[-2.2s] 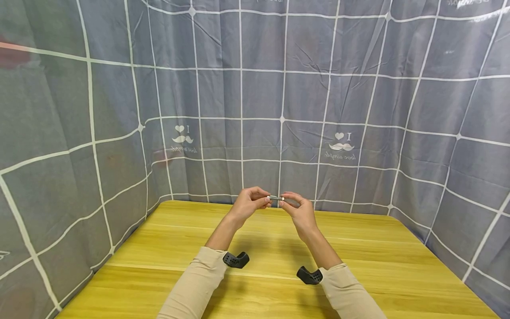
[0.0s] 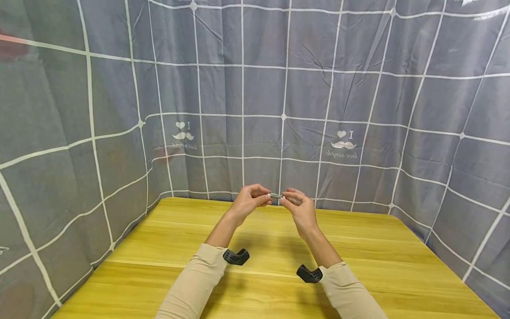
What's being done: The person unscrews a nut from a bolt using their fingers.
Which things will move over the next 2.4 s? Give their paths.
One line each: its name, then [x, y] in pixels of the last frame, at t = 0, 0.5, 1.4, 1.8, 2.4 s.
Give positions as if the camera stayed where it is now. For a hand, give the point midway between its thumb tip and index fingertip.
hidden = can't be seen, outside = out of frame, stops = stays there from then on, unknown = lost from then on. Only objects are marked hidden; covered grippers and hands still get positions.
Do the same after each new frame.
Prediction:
silver metal bolt: [274, 196] [274, 196] [266, 197] [258, 205] [252, 217]
small metal nut: [282, 197] [283, 196] [294, 200] [307, 207] [315, 224]
left hand: [268, 196] [268, 196] [259, 198] [251, 205] [244, 218]
right hand: [278, 197] [278, 197] [289, 201] [302, 207] [311, 225]

